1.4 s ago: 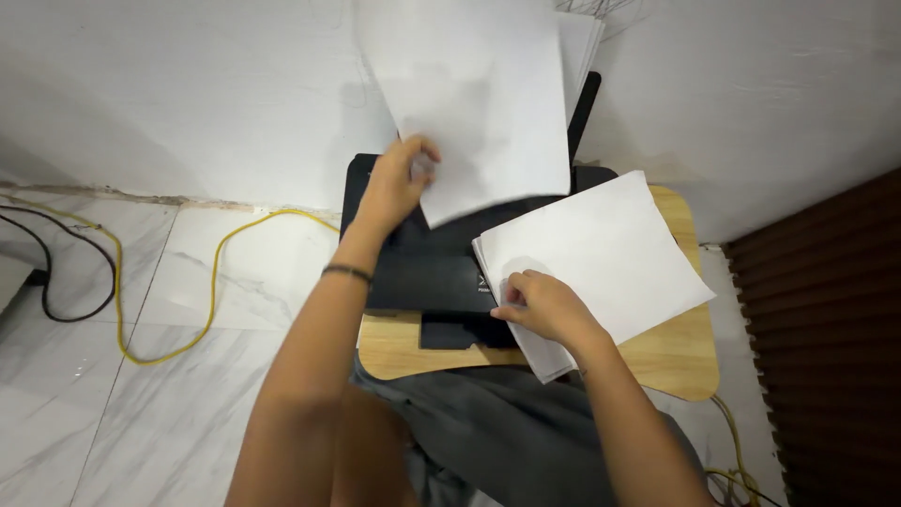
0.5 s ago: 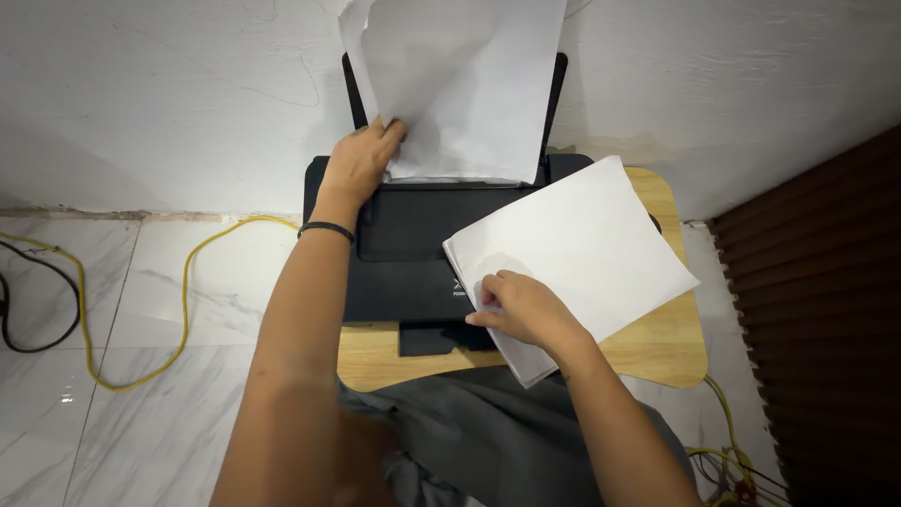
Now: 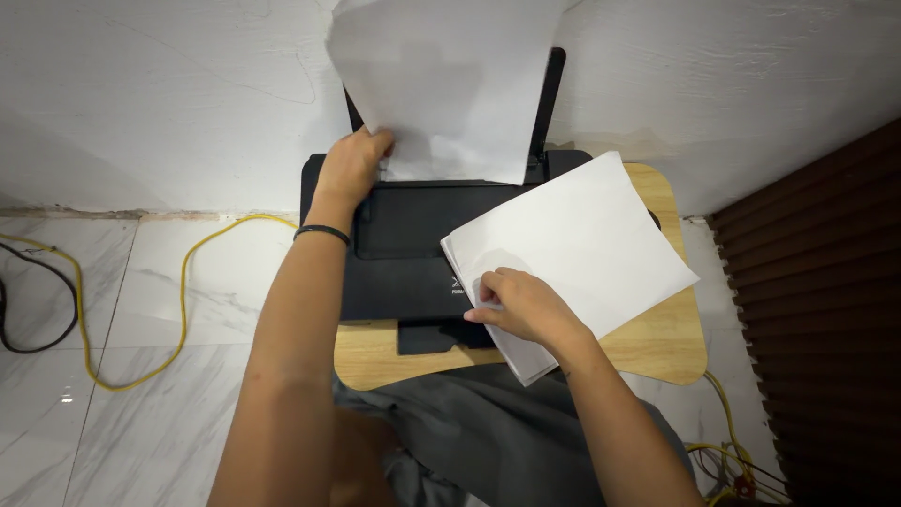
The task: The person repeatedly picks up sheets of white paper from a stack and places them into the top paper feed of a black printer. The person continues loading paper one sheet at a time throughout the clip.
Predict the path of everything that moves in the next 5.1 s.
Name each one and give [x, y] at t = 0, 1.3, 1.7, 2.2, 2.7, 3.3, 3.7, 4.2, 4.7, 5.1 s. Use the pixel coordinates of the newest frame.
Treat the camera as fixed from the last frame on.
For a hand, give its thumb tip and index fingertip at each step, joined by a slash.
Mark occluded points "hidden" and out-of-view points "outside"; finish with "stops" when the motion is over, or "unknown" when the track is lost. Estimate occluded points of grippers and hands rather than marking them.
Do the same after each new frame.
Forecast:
white paper sheet: [569, 259] [569, 259] [569, 259] [569, 259] [574, 265] [540, 161] [511, 172] [458, 62] [450, 74] [442, 77]
left hand: [379, 150]/[386, 147] [434, 115]/[489, 75] [418, 132]/[493, 81] [452, 248]/[447, 226] [473, 240]/[475, 232] [419, 210]/[410, 199] [412, 250]/[422, 232] [399, 141]/[407, 110] [387, 150]/[394, 135] [380, 152]/[391, 139]
right hand: [469, 318]/[491, 303] [473, 315]/[491, 302] [472, 315]/[490, 301] [493, 293]/[509, 280] [497, 288]/[514, 276] [538, 234]/[549, 215] [538, 238]/[535, 226] [537, 225]/[554, 199] stops

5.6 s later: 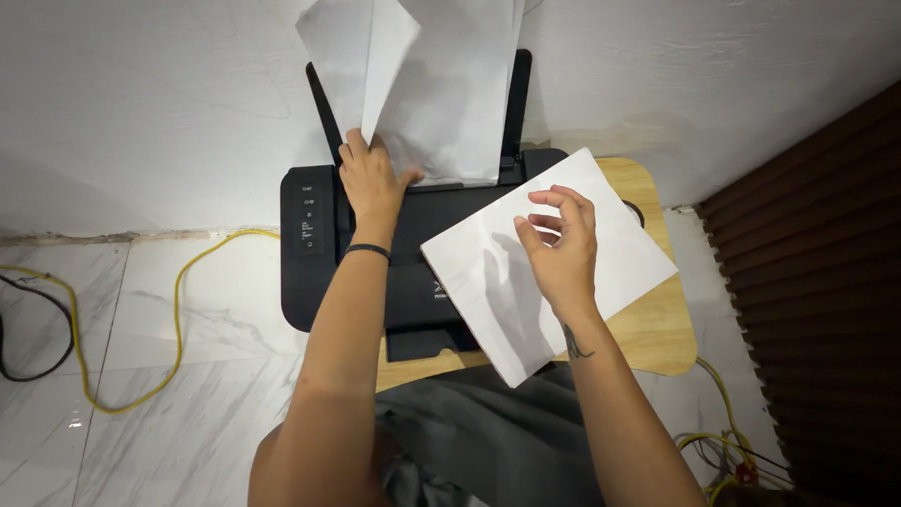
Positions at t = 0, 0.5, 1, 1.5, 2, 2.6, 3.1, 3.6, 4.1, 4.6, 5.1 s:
white paper sheet: [420, 85] [438, 90] [412, 91] [411, 96] [411, 96] [411, 96] [411, 96] [411, 96] [411, 96] [411, 96] hidden
white paper sheet: [548, 261] [548, 261] [548, 261] [548, 261] [548, 261] [547, 261] [551, 259] [554, 260] [546, 261] [522, 252] [418, 56]
left hand: [419, 175]/[380, 152] [372, 180]/[377, 175] [352, 155]/[357, 150] [357, 195]/[359, 178] [431, 281]/[422, 242] [455, 257]/[441, 241] [466, 259]/[462, 238] [472, 261]/[453, 236] [437, 225]/[430, 224] [411, 266]/[422, 256] [366, 146]/[358, 105]
right hand: [518, 224]/[531, 200] [520, 221]/[532, 198] [522, 221]/[532, 197] [491, 273]/[505, 229] [481, 310]/[485, 248] [452, 295]/[481, 240] [456, 282]/[483, 266] [462, 286]/[483, 269] [465, 271]/[471, 261] [429, 309]/[445, 289] [450, 281]/[459, 259]

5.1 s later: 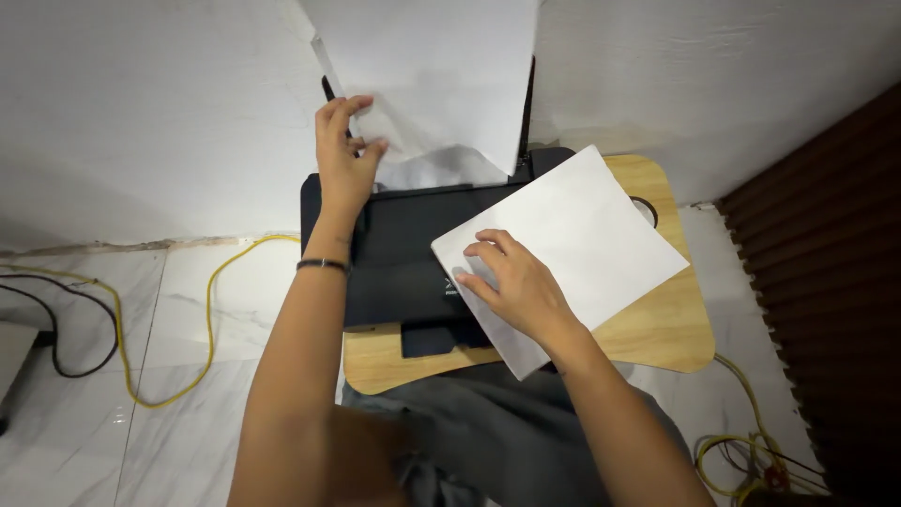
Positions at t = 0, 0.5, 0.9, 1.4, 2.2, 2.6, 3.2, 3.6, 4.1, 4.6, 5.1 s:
white paper sheet: [429, 63] [429, 84] [425, 88] [404, 81] [430, 95] [425, 92] [430, 97] [423, 97] [433, 97] stops
left hand: [382, 150]/[374, 111] [379, 166]/[376, 144] [387, 169]/[374, 150] [381, 173]/[369, 146] [371, 179]/[378, 178] [426, 180]/[378, 174] [369, 167]/[374, 163] [365, 162]/[371, 165] [350, 120]/[342, 119] [359, 111]/[328, 71] [365, 119]/[354, 105]

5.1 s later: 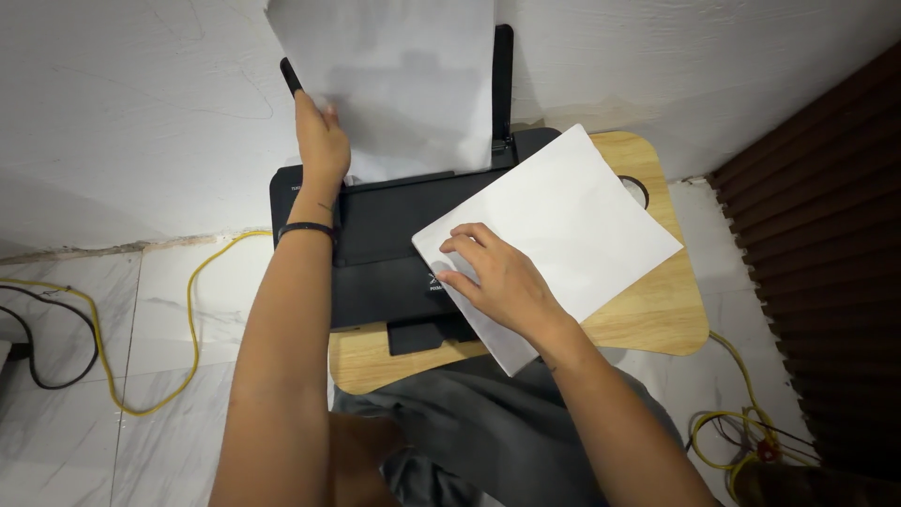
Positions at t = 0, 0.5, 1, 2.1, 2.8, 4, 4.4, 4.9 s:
white paper sheet: [397, 85] [361, 91] [361, 91] [361, 91] [361, 91] hidden hidden hidden
white paper sheet: [546, 242] [546, 242] [546, 242] [510, 124] [458, 115] [388, 61] [389, 65] [399, 81]
left hand: [331, 111]/[318, 96] [372, 226]/[372, 210] [438, 271]/[405, 226] [375, 215]/[380, 212] [391, 243]/[392, 205] [352, 163]/[347, 149] [351, 167]/[344, 144] [342, 167]/[343, 157]
right hand: [439, 276]/[447, 251] [475, 281]/[493, 231] [474, 309]/[484, 241] [524, 211]/[586, 183] [515, 214]/[543, 174] [507, 212]/[534, 171] stops

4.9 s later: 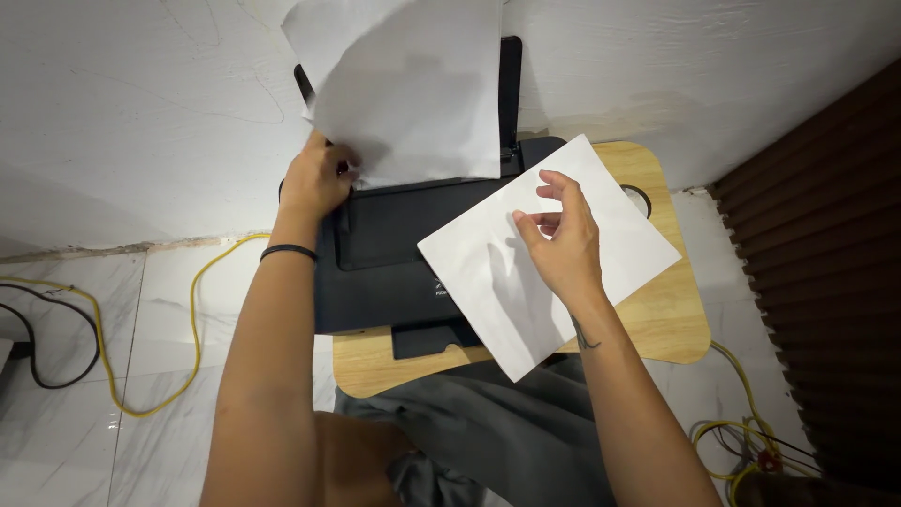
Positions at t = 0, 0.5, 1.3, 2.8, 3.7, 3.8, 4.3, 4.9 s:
left hand: [351, 171]/[352, 161] [333, 147]/[347, 136] [329, 123]/[331, 111] [400, 134]/[414, 64] [438, 276]/[408, 236] [441, 268]/[419, 232] [436, 257]/[429, 234] [449, 271]/[449, 242]
right hand: [517, 216]/[543, 175] [517, 217]/[542, 176] [517, 217]/[542, 176] [486, 299]/[485, 256] [473, 302]/[471, 254] [473, 308]/[469, 256] [458, 304]/[468, 253] [446, 286]/[470, 242]

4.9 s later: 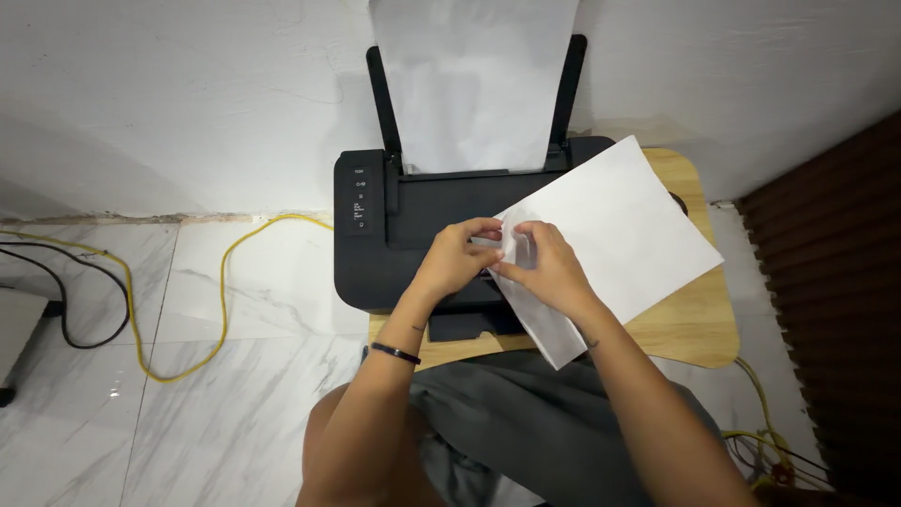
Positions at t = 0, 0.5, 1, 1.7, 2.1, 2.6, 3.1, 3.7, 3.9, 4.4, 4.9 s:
white paper sheet: [602, 246] [604, 246] [604, 246] [576, 227] [511, 103] [498, 72] [473, 66] [476, 66] [471, 64] [463, 66] [459, 66]
left hand: [500, 253]/[499, 226] [508, 251]/[494, 216] [512, 252]/[489, 208] [465, 244]/[454, 219] [428, 205]/[429, 178] [418, 142]/[422, 116] [418, 150]/[413, 127] [463, 156]/[414, 120] [480, 159]/[420, 122] [474, 158]/[480, 120] [496, 149]/[509, 144]
right hand: [495, 268]/[520, 228] [501, 270]/[520, 247] [502, 267]/[520, 252] [469, 282]/[473, 269] [535, 226]/[556, 203] [538, 224]/[559, 197] [535, 221]/[554, 195] [540, 218]/[558, 193] [542, 217]/[562, 191] [546, 212]/[566, 188] [547, 212]/[566, 186]

